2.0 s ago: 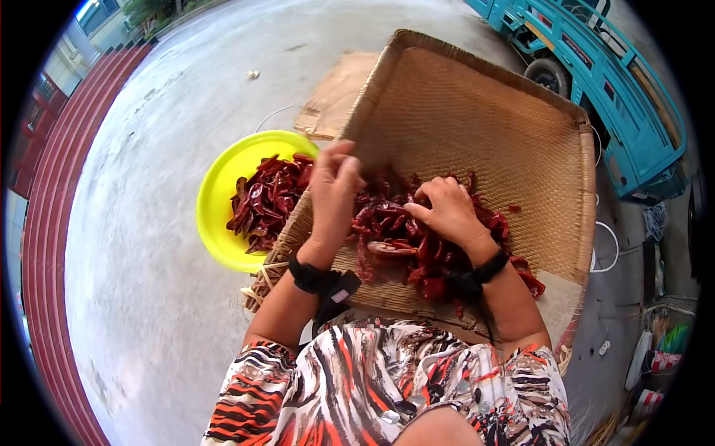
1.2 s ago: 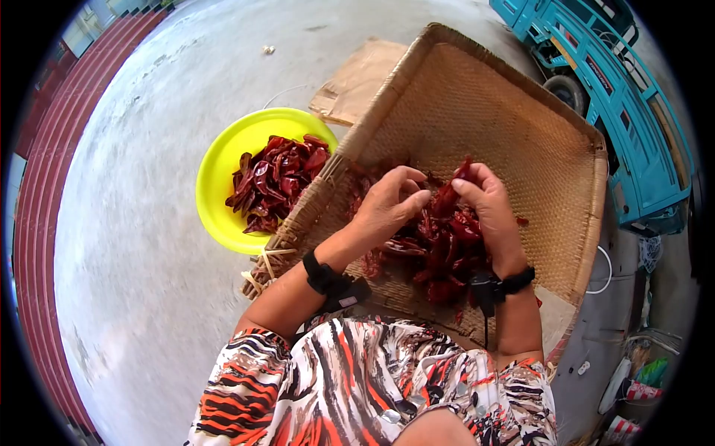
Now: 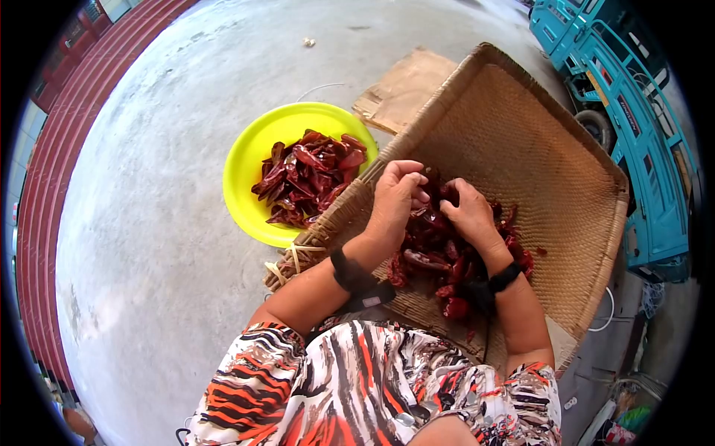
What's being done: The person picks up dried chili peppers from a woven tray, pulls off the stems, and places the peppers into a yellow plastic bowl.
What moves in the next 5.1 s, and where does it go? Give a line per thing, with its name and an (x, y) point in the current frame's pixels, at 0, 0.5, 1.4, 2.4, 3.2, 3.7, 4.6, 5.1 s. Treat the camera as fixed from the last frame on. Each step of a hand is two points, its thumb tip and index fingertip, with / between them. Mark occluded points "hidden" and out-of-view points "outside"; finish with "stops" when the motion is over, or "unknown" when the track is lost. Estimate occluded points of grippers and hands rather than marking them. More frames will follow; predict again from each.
wrinkled red dried chili: (449, 194) (458, 206) (488, 204) (501, 208) (485, 203) hidden hidden hidden
left hand: (418, 175)/(418, 166) (446, 182)/(445, 178) (461, 200)/(457, 189) (427, 186)/(442, 178) (466, 214)/(462, 203) (382, 140)/(365, 123) (425, 163)/(420, 160) (401, 176)/(412, 160)
right hand: (441, 203)/(450, 187) (459, 217)/(454, 201) (480, 210)/(473, 203) (499, 208)/(496, 199) (479, 207)/(476, 200) unknown

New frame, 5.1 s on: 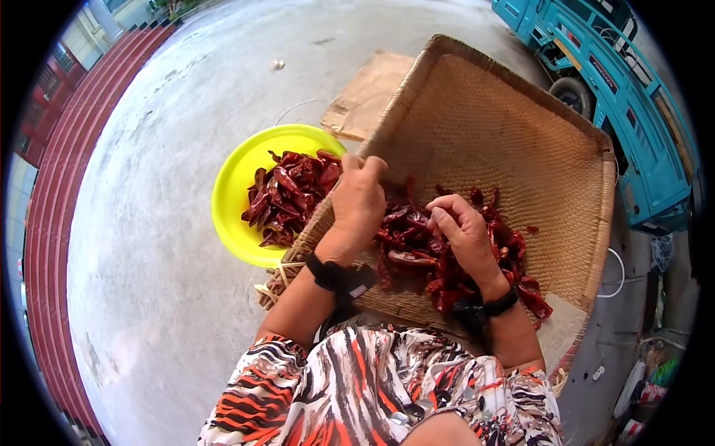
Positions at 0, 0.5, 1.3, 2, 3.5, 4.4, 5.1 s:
small red dried chili: hidden (407, 185) (305, 153) hidden hidden hidden hidden
thin red dried chili: hidden hidden hidden hidden hidden (439, 210) (281, 158)
left hand: (370, 182)/(378, 165) (392, 189)/(390, 182) (330, 149)/(292, 133) (439, 231)/(439, 225) (429, 198)/(437, 205) (424, 199)/(418, 186) (309, 141)/(340, 129)
right hand: (435, 210)/(429, 209) (440, 206)/(441, 194) (461, 233)/(457, 223) (447, 228)/(449, 213) (452, 227)/(452, 211) (459, 213)/(454, 206) (435, 252)/(438, 238)

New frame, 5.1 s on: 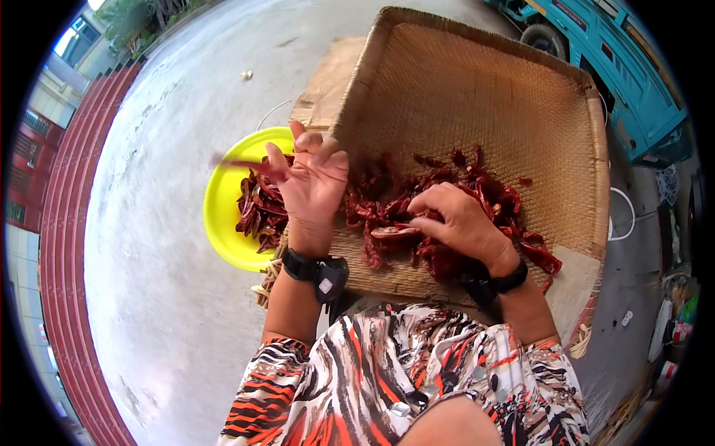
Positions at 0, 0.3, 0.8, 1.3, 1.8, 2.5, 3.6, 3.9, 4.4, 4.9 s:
long pale-streaked dried chili: (395, 232) (403, 216) (417, 187) (280, 178) hidden hidden hidden hidden hidden hidden
pointed dark red dried chili: hidden hidden hidden hidden (444, 203) (433, 197) (234, 186) stops
large glossy dried chili: hidden hidden hidden hidden hidden hidden (476, 165) (445, 175) (394, 144) (285, 170)
left hand: (267, 142)/(289, 124) (359, 147)/(372, 146) (404, 178)/(408, 185) (289, 145)/(320, 126) (409, 183)/(415, 182) (432, 214)/(433, 210) (397, 171)/(401, 161) (435, 206)/(436, 189) (383, 165)/(385, 168) (305, 147)/(323, 140)
right hand: (418, 224)/(419, 209) (416, 230)/(412, 220) (433, 196)/(428, 188) (449, 201)/(449, 188) (443, 183)/(446, 178) (445, 177)/(446, 166) (487, 161)/(484, 153) (465, 168)/(454, 165) (496, 153)/(489, 152) (483, 208)/(488, 186)

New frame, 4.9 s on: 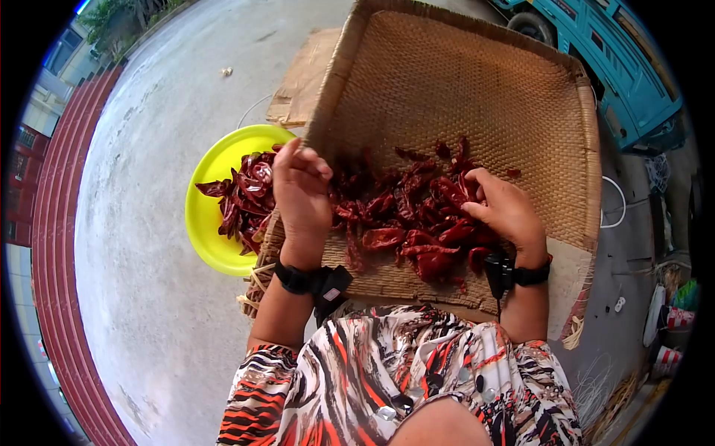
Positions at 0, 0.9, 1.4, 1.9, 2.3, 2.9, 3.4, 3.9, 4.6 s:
flat red dried chili: (471, 192) (417, 178) (244, 163) hidden hidden hidden hidden hidden hidden
smooth red dried chili: hidden hidden (452, 193) (412, 192) (364, 140) hidden hidden hidden hidden
thin red dried chili: hidden hidden hidden hidden hidden (415, 184) (410, 181) (286, 131) hidden
left hand: (280, 149)/(298, 139) (389, 176)/(395, 180) (261, 152)/(270, 145) (406, 196)/(407, 186) (332, 147)/(341, 150) (350, 154)/(356, 148) (396, 182)/(398, 191) (279, 151)/(291, 150) (403, 193)/(403, 183)
right hand: (470, 203)/(474, 180) (445, 177)/(437, 172) (452, 203)/(453, 186) (429, 201)/(425, 187) (422, 188)/(421, 180) (433, 188)/(423, 180) (432, 181)/(423, 173) (426, 198)/(421, 188) (425, 216)/(414, 200)

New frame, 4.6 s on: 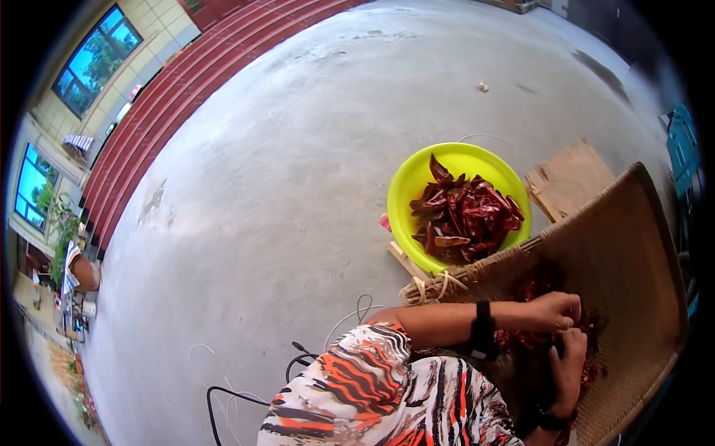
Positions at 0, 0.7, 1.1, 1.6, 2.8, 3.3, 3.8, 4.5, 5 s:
long narrow red dried chili: hidden hidden hidden (577, 337) (603, 326) (588, 325) (573, 326) hidden hidden
left hand: (568, 326)/(572, 320) (581, 272)/(576, 276) (550, 222)/(557, 224) (572, 320)/(576, 307) (552, 221)/(570, 233) (584, 306)/(585, 299) (583, 311)/(577, 326) (581, 298)/(586, 284) (579, 333)/(571, 337)
right hand: (556, 350)/(562, 335) (602, 333)/(606, 328) (591, 335)/(604, 322) (577, 341)/(582, 332) (601, 334)/(592, 329) (582, 335)/(578, 330) (567, 341)/(566, 333) (591, 345)/(604, 319) (569, 347)/(590, 316)

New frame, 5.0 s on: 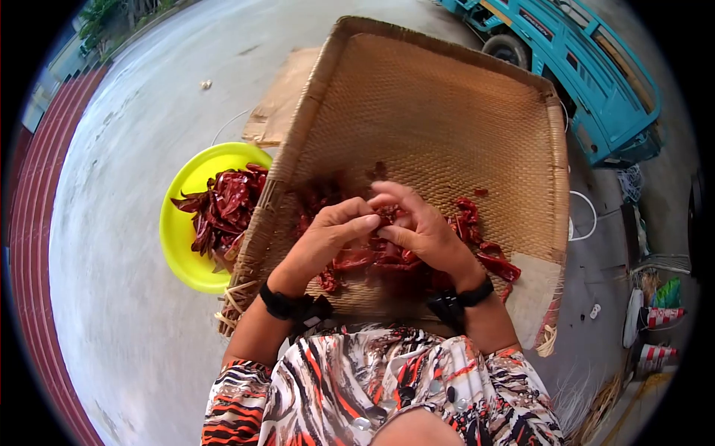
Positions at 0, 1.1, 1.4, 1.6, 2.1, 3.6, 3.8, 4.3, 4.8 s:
short bright red dried chili: (387, 217) (401, 203) (398, 212) (369, 180) (204, 174) hidden hidden hidden hidden
large red dried chili: hidden hidden hidden hidden (488, 253) (401, 211) (397, 216) (363, 168) hidden
small red dried chili: hidden hidden hidden hidden hidden hidden hidden (433, 188) (434, 205)
left hand: (374, 216)/(373, 227) (383, 228)/(380, 217) (387, 232)/(385, 230) (358, 198)/(361, 206) (204, 178)/(219, 166) (381, 222)/(382, 219) (387, 233)/(383, 227) (338, 185)/(341, 180) (346, 189)/(354, 186)
right hand: (385, 233)/(378, 187) (396, 215)/(396, 201) (391, 229)/(385, 215) (420, 244)/(420, 218) (496, 267)/(499, 232) (408, 207)/(407, 193) (412, 200)/(407, 194) (430, 193)/(420, 181) (421, 205)/(421, 202)

